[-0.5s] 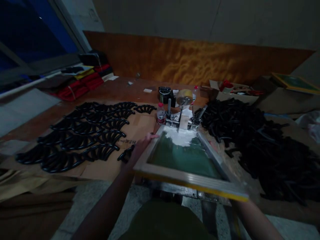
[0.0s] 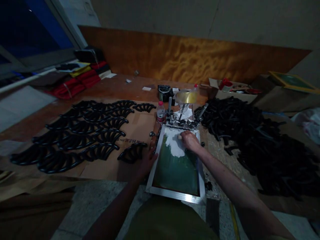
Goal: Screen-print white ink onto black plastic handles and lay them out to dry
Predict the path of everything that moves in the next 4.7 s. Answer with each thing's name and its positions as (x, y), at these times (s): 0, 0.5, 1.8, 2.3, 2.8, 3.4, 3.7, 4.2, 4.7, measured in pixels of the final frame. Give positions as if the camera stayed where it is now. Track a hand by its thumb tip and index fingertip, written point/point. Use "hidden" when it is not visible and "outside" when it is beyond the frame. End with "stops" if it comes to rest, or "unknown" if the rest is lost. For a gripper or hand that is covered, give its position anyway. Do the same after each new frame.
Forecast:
aluminium printing screen with yellow edge: (177, 162) (178, 163) (195, 127) stops
small wooden squeegee: (182, 136) (178, 151) (186, 116) stops
row of black plastic handles: (133, 152) (133, 152) (133, 152) (133, 152) (133, 152) (128, 153) (128, 153) (126, 152) (125, 154)
right hand: (183, 140)/(181, 140) (184, 153)/(179, 153) unknown

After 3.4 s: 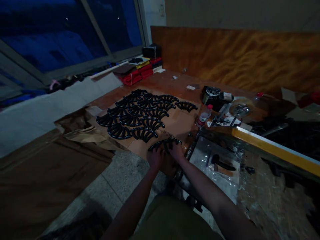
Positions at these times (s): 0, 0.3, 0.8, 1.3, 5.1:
aluminium printing screen with yellow edge: (275, 147) (275, 147) (275, 147) (275, 147) (215, 176)
small wooden squeegee: (245, 128) (245, 128) (245, 128) (245, 128) (239, 149)
row of black plastic handles: (165, 144) (165, 144) (164, 143) (164, 144) (184, 113)
left hand: (163, 151)/(161, 150) (164, 151)/(162, 150) (167, 152)/(164, 146) (168, 153)/(165, 148) (198, 160)/(194, 153)

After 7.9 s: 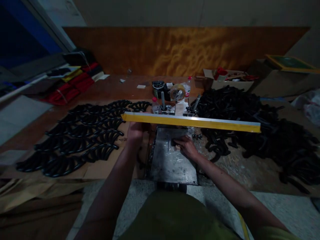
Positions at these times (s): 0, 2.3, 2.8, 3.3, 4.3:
aluminium printing screen with yellow edge: (186, 121) (178, 154) (183, 123) (183, 123) (177, 155)
black plastic handle: (177, 143) hidden (175, 140) (130, 156) (131, 156)
left hand: (144, 117)/(148, 118) (146, 141)/(151, 140) (162, 140)/(165, 141) (133, 163)/(134, 156) (151, 149)/(153, 146)
right hand: (177, 145)/(173, 141) (188, 118)/(186, 109) (177, 148)/(176, 145) (213, 147)/(214, 148) (198, 127)/(197, 121)

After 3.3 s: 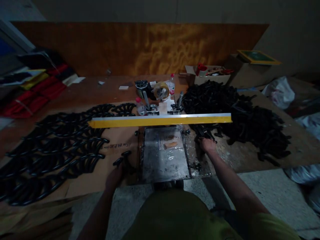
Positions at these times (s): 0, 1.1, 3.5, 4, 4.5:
aluminium printing screen with yellow edge: (162, 120) (166, 153) (179, 119) (179, 119) (170, 151)
black plastic handle: (201, 141) hidden hidden hidden (111, 166)
black plastic handle: hidden hidden (199, 147) (171, 138) hidden
left hand: (123, 169)/(124, 162) (139, 151)/(142, 149) unknown
right hand: (201, 139)/(203, 140) (184, 123)/(183, 116) (201, 150)/(195, 147) (178, 140)/(174, 137) unknown

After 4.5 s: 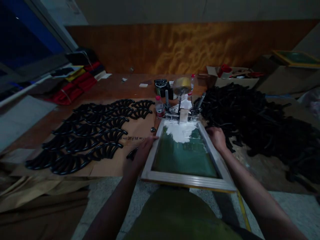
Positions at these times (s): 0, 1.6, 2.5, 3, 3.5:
aluminium printing screen with yellow edge: (185, 151) hidden (198, 120) (198, 120) (184, 150)
black plastic handle: hidden (183, 141) (125, 161) hidden hidden
black plastic handle: hidden hidden (214, 141) (184, 140) hidden

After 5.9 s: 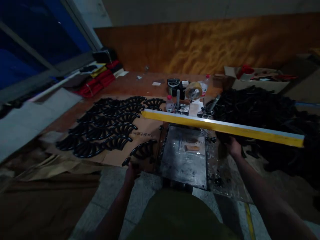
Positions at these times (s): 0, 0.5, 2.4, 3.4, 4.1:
aluminium printing screen with yellow edge: (207, 125) (207, 125) (207, 125) (193, 153) (186, 156)
small wooden squeegee: (194, 110) (194, 110) (194, 110) (194, 110) (189, 146)
black plastic handle: (225, 139) (189, 142) (188, 141) hidden hidden
left hand: (130, 161)/(138, 164) (134, 159)/(133, 163) (147, 126)/(147, 122) (157, 131)/(164, 133) (165, 147)/(165, 142)
right hand: (227, 141)/(229, 138) (195, 147)/(189, 143) (143, 119)/(145, 121) (214, 138)/(210, 139) (194, 147)/(189, 147)

